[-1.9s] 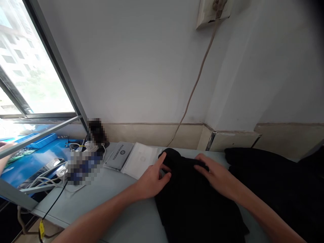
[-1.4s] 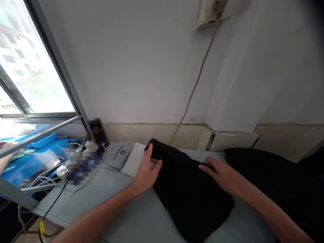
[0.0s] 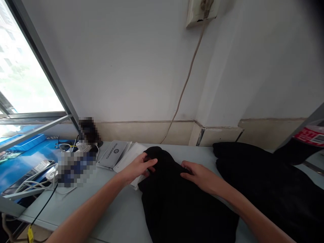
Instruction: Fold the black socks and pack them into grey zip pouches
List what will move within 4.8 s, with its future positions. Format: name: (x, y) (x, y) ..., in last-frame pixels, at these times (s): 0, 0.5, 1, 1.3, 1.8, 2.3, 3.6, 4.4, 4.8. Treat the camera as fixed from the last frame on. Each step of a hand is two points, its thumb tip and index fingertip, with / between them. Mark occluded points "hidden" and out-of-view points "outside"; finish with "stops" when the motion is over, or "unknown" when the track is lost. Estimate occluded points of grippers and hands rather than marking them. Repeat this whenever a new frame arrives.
black fabric garment: (180, 206) (171, 207) (171, 209) (171, 208) (173, 209) (180, 205) (185, 191) (185, 196) (191, 200)
left hand: (159, 159)/(155, 161) (157, 157)/(159, 155) (159, 164)/(158, 157) (161, 171)/(161, 159) (166, 172)/(165, 155) (161, 175)/(165, 164) (181, 222)/(185, 201) outside/(182, 232) (169, 218)/(177, 210)
right hand: (181, 172)/(185, 174) (173, 166)/(175, 170) (177, 157)/(181, 165) (171, 162)/(174, 167) (191, 148)/(194, 151) (188, 162)/(196, 169) (204, 209)/(197, 183) (203, 180)/(212, 192) (209, 182)/(194, 173)

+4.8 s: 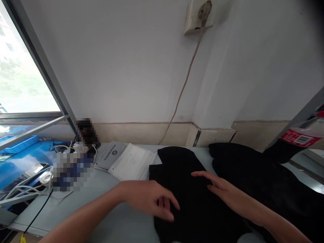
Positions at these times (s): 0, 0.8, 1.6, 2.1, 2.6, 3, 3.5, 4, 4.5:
black fabric garment: (192, 199) (195, 195) (198, 192) (214, 187) (232, 181) (246, 175) stops
frosted ROCKBROS zip pouch: (110, 155) (110, 155) (110, 155) (110, 155) (110, 155) (108, 157) (113, 159) (115, 161) (116, 158)
stack of empty frosted zip pouches: (133, 163) (134, 158) (134, 159) (135, 159) (134, 161) (140, 166) (140, 166) (142, 166) (143, 165)
left hand: (172, 218)/(179, 210) (154, 170)/(156, 158) (154, 169)/(157, 157) (155, 169)/(157, 158) (157, 170)/(157, 157) (132, 149)/(131, 143) (127, 152)/(121, 151) (124, 150)/(117, 141) (120, 143)/(116, 140)
right hand: (207, 182)/(192, 173) (201, 168)/(195, 167) (206, 169)/(191, 152) unknown

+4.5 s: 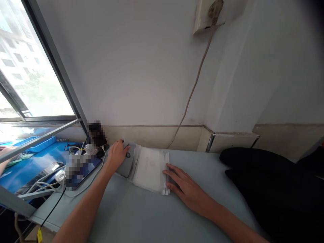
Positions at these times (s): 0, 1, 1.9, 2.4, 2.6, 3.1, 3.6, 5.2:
frosted ROCKBROS zip pouch: (124, 161) (180, 176) (182, 172) (182, 189) (183, 202) (181, 204) (154, 171) (152, 149)
stack of empty frosted zip pouches: (150, 169) (143, 165) (137, 164) (132, 163) (131, 166) stops
left hand: (128, 145)/(124, 142) (162, 160)/(165, 171) (160, 171)/(160, 164) (151, 161)/(155, 164) (159, 159)/(163, 166) (172, 172)/(165, 181) (143, 144)/(138, 152) (139, 140)/(141, 146)
right hand: (167, 183)/(163, 172) (183, 159)/(179, 161) (188, 157)/(186, 157) (180, 167)/(178, 170) (175, 178)/(179, 185) (173, 173)/(181, 186) (179, 169)/(188, 182) (200, 155)/(197, 148)

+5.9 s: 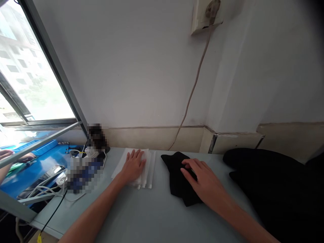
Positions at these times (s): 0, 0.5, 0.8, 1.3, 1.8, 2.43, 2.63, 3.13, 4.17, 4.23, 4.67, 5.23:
black fabric garment: (182, 177) (177, 172) (178, 193) (175, 201) (174, 196) (190, 181) (183, 191) (193, 204) (191, 227) (191, 223) (191, 219) (187, 193)
left hand: (144, 159)/(144, 152) (150, 163)/(146, 152) (148, 163)/(144, 152) (144, 163)/(148, 155) (154, 170)/(161, 164) (164, 179)/(162, 185) (170, 185)/(167, 178) (181, 216)/(182, 213) (168, 164)/(164, 160) (164, 160)/(158, 155) (175, 189)/(171, 183) (179, 201)/(180, 194)
right hand: (183, 169)/(181, 166) (180, 176)/(173, 168) (188, 162)/(181, 167) (171, 191)/(169, 175) (177, 193)/(170, 196) unknown

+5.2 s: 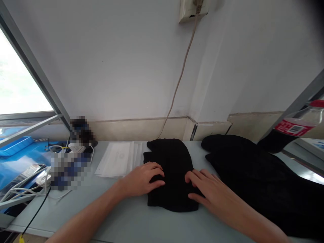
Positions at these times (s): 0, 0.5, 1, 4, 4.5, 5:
black fabric garment: (171, 175) (176, 172) (183, 196) (268, 195) (250, 179) (246, 171)
left hand: (164, 183)/(166, 176) (166, 199)/(166, 170) (166, 181)/(165, 179) (156, 170)/(159, 169) (141, 152)/(142, 149) (127, 149)/(122, 147)
right hand: (190, 189)/(190, 186) (210, 185)/(205, 178) unknown

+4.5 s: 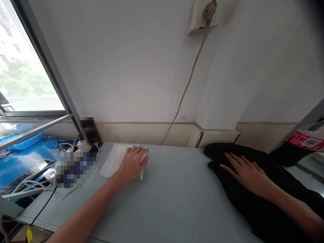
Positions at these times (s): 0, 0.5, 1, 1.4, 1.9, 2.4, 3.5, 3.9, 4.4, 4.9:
black fabric garment: (261, 192) (256, 182) stops
stack of empty frosted zip pouches: (123, 162) (131, 164) (164, 166) (163, 150) (161, 150) (160, 155) stops
left hand: (147, 155)/(147, 153) (133, 151)/(127, 149) (157, 160)/(149, 149) (153, 153)/(148, 145) (150, 159)/(149, 154) (147, 156)/(147, 156) (146, 154)/(145, 155) (148, 157)/(148, 156) (145, 153)/(146, 154) (147, 154)/(147, 155)
right hand: (223, 166)/(224, 155) (168, 161)/(165, 160) (169, 160)/(171, 148) (165, 154)/(170, 142) (164, 155)/(170, 151) (169, 155)/(170, 159) (173, 156)/(172, 156) (170, 158)/(171, 157) (171, 156)/(170, 156) (172, 153)/(172, 153)

